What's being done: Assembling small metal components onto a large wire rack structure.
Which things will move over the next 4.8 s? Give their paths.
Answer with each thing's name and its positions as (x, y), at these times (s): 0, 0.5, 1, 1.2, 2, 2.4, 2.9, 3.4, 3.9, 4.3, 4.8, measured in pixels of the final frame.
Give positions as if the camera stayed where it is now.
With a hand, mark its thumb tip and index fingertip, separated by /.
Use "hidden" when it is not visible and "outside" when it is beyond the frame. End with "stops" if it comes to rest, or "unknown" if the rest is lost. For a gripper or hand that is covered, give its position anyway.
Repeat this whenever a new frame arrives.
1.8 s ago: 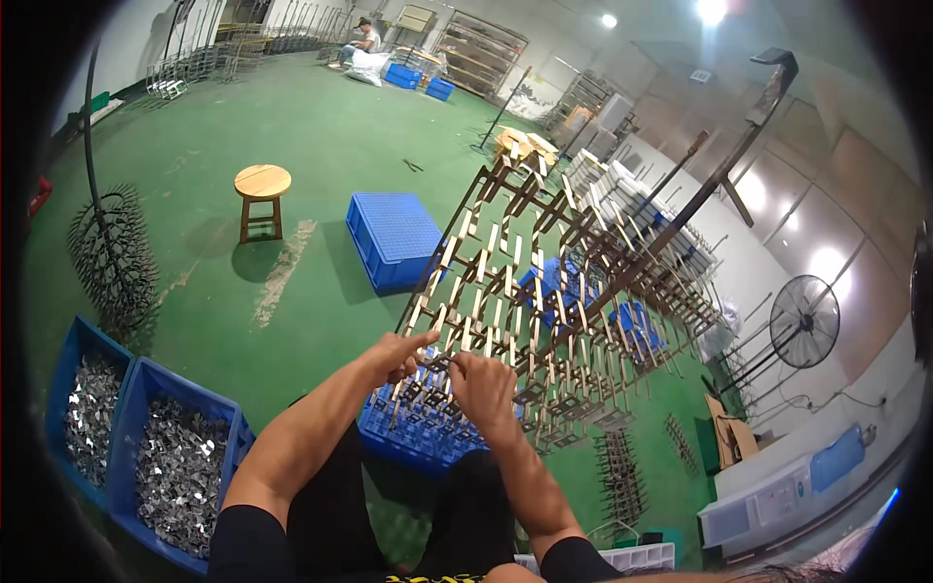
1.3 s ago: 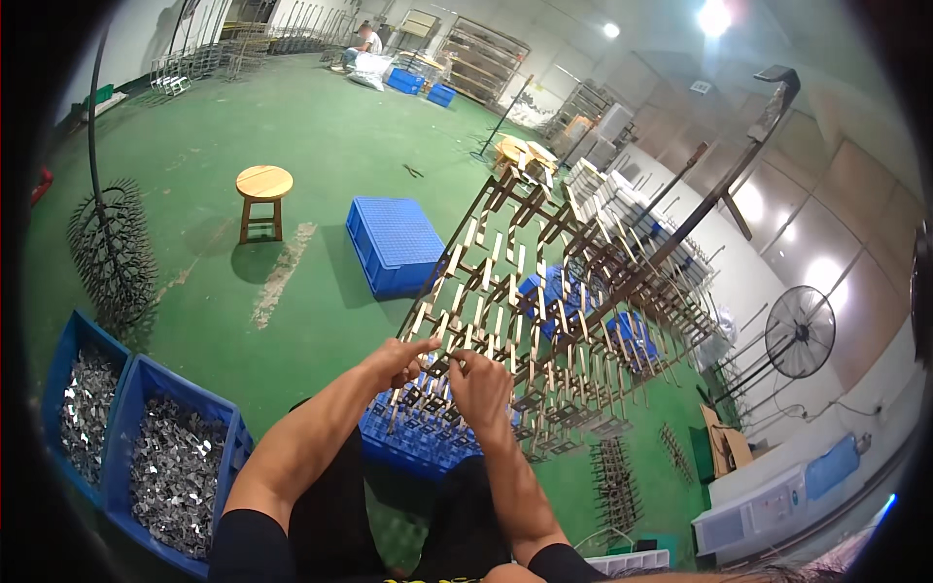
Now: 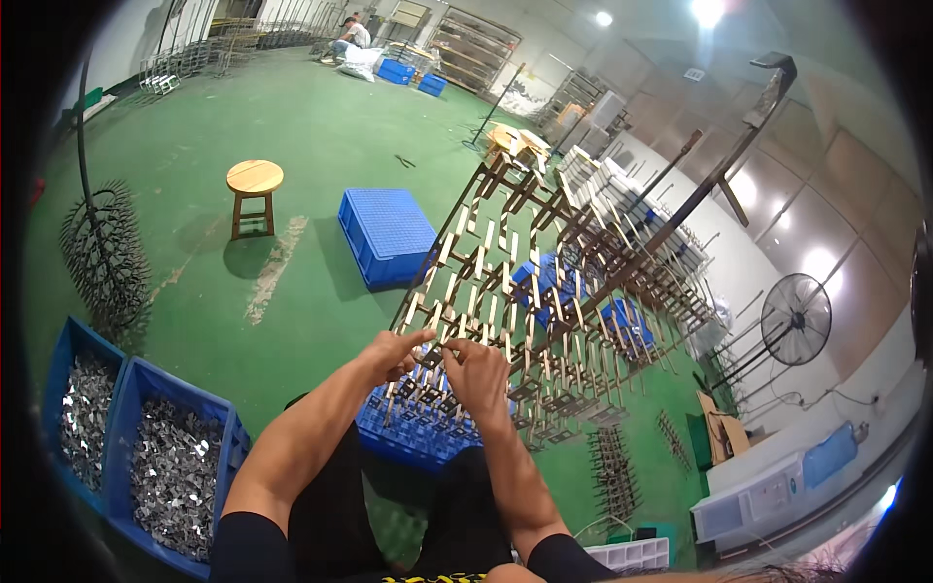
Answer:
white compartment tray: (630, 555) (630, 555) (630, 555) (630, 555) (645, 577) (678, 568) hidden outside outside outside outside
left hand: (433, 333)/(422, 352) (432, 332)/(416, 355) (357, 310)/(355, 323) (355, 298)/(360, 303) (472, 414)/(489, 399) (474, 414)/(489, 400) (478, 412)/(495, 398) (453, 395)/(469, 382) stops
right hand: (451, 348)/(451, 347) (450, 348)/(450, 348) (478, 455)/(485, 442) (554, 512)/(556, 506) (619, 578)/(617, 575) (662, 577)/(661, 579) unknown

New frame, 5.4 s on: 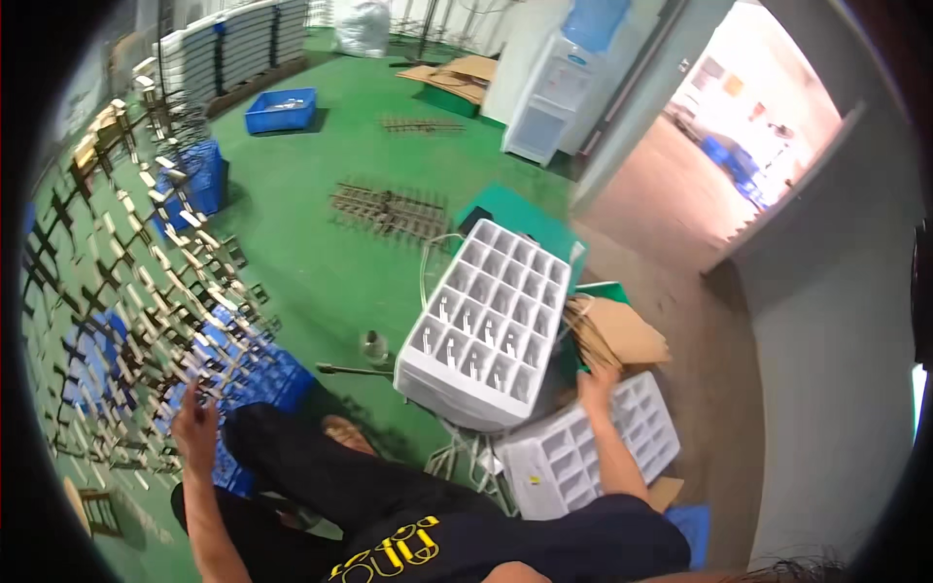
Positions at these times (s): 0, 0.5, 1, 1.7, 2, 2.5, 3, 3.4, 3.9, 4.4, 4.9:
flat slotted metal plate: hidden hidden hidden hidden hidden (501, 347) (453, 292) (292, 238) (235, 196) (226, 201) (224, 201)
left hand: (204, 407)/(192, 384) (196, 412)/(182, 388) (204, 406)/(193, 384) (209, 409)/(198, 388) (208, 408)/(197, 388) (209, 404)/(196, 383) (207, 398)/(194, 381) (217, 357)/(212, 344) (196, 185)/(220, 222) (195, 179)/(211, 229) (195, 181)/(212, 227)
right hand: (575, 378)/(584, 370) (501, 324)/(497, 323) (500, 325)/(499, 325) (502, 326)/(500, 324) (500, 345)/(502, 337) (501, 346)/(519, 331) (463, 299)/(467, 292) (315, 231)/(323, 221) (244, 178)/(249, 169) (226, 186)/(230, 176) (224, 186)/(227, 174)

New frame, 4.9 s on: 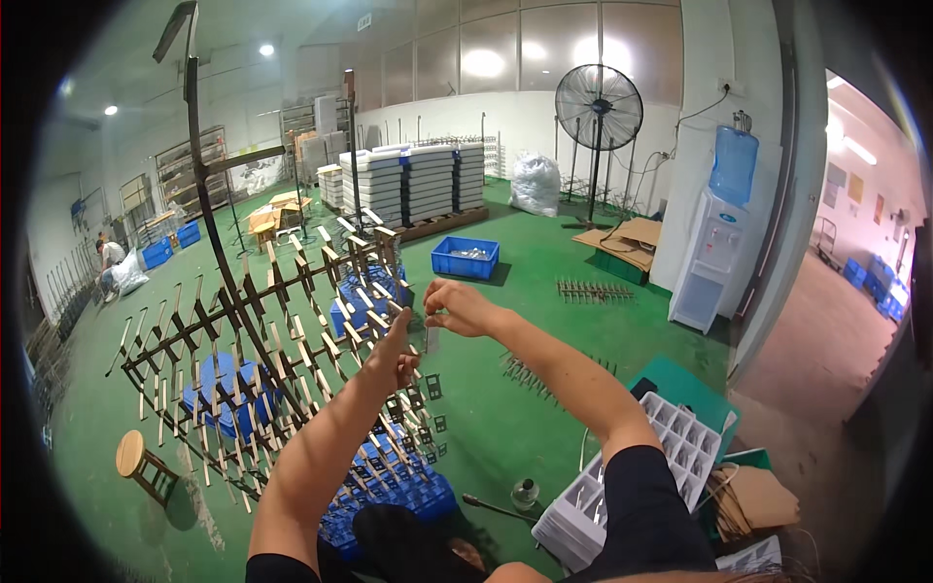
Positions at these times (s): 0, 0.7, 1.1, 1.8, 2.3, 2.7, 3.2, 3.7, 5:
flat slotted metal plate: hidden hidden hidden hidden hidden hidden (617, 509) (500, 400) (418, 345)
left hand: (405, 312)/(413, 354) (404, 309)/(415, 354) (406, 309)/(415, 351) (408, 316)/(413, 329) (404, 337)/(408, 353) (405, 471)/(411, 471) (382, 476)/(391, 476) (381, 401)/(387, 404) (390, 323)/(401, 361)
right hand: (431, 324)/(435, 315) (428, 324)/(431, 315) (427, 320)/(427, 313) (431, 320)/(425, 317) (545, 397)/(544, 390) (600, 520)/(609, 520) (613, 506)/(619, 507) (516, 396)/(519, 387) (418, 332)/(417, 329)

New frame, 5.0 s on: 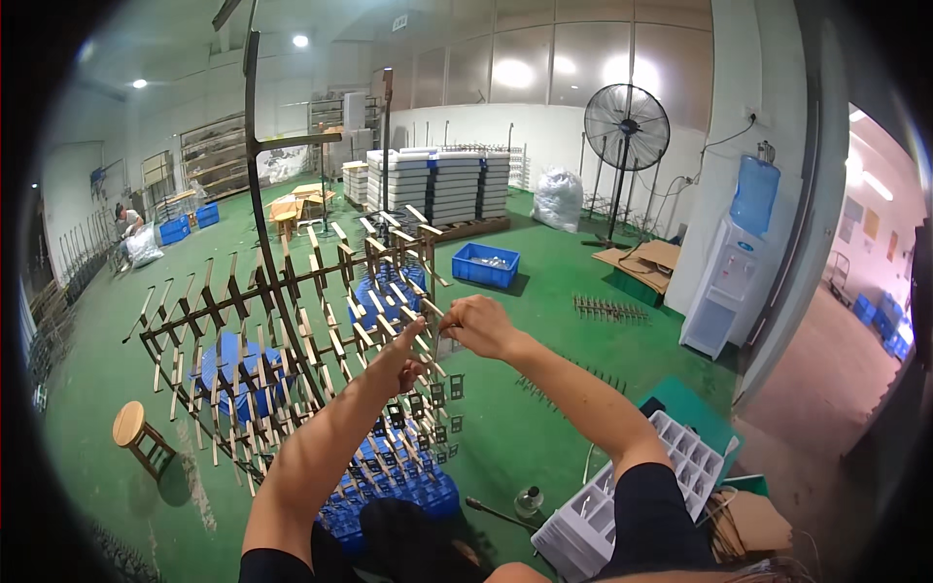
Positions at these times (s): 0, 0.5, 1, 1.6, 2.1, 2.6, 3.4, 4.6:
flat slotted metal plate: hidden hidden hidden hidden hidden (593, 512) (466, 402) (418, 355)
left hand: (419, 320)/(426, 359) (420, 319)/(425, 351) (420, 318)/(423, 349) (410, 315)/(419, 347) (408, 441)/(411, 444) (387, 463)/(392, 465) (376, 383)/(379, 389) (398, 330)/(401, 344)
right hand: (446, 332)/(445, 329) (445, 329)/(444, 326) (440, 328)/(438, 322) (435, 325)/(443, 323) (593, 500)/(598, 499) (593, 513)/(601, 514) (487, 395)/(486, 386) (430, 343)/(424, 340)

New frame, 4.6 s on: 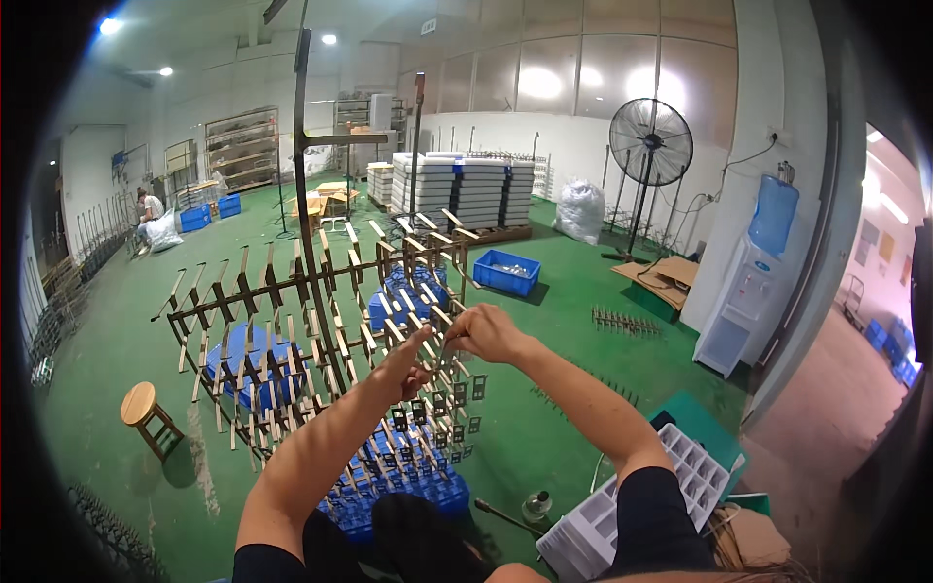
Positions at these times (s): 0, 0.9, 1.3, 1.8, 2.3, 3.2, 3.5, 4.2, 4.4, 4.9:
flat slotted metal plate: hidden hidden hidden hidden (624, 557) (607, 465) (473, 420) (430, 364) stops
left hand: (427, 329)/(427, 343) (428, 326)/(429, 357) (426, 328)/(427, 352) (401, 326)/(413, 362) (396, 454)/(398, 461) (390, 443)/(395, 447) (388, 379)/(389, 387) (403, 332)/(408, 383) stops
right hand: (457, 344)/(451, 340) (446, 335)/(443, 331) (443, 337)/(442, 333) (447, 345)/(458, 343) (626, 554)/(630, 556) (619, 477)/(627, 475) (493, 408)/(493, 400) (436, 355)/(437, 351) stops

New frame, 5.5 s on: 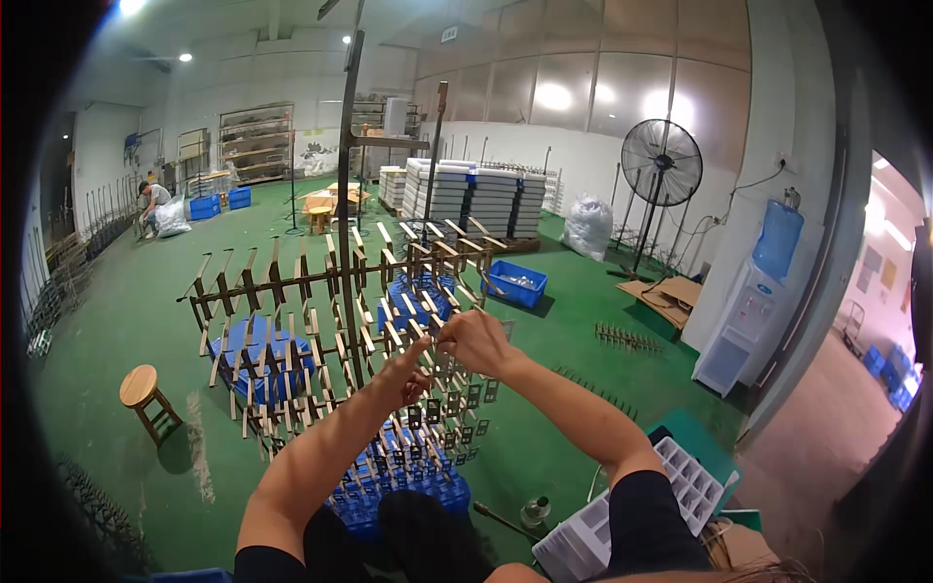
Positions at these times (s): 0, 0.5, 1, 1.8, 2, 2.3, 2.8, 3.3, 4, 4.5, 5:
flat slotted metal plate: hidden hidden hidden (642, 561) (660, 544) (554, 459) (422, 376) (390, 379) (374, 386) stops
left hand: (425, 336)/(428, 378) (425, 339)/(426, 380) (407, 376)/(412, 386) (386, 452)/(390, 458) (392, 451)/(396, 457) (399, 403)/(401, 413) (376, 354)/(371, 382) (358, 348)/(360, 388) (349, 353)/(356, 396) stops
right hand: (447, 345)/(444, 342) (442, 349)/(448, 348) (518, 395)/(526, 391) (638, 575)/(649, 574) (660, 548)/(670, 545) (573, 458)/(575, 449) (435, 362)/(435, 357) (404, 365)/(402, 360) (381, 369)/(381, 364) (381, 367)/(380, 362) (374, 360)/(374, 356)

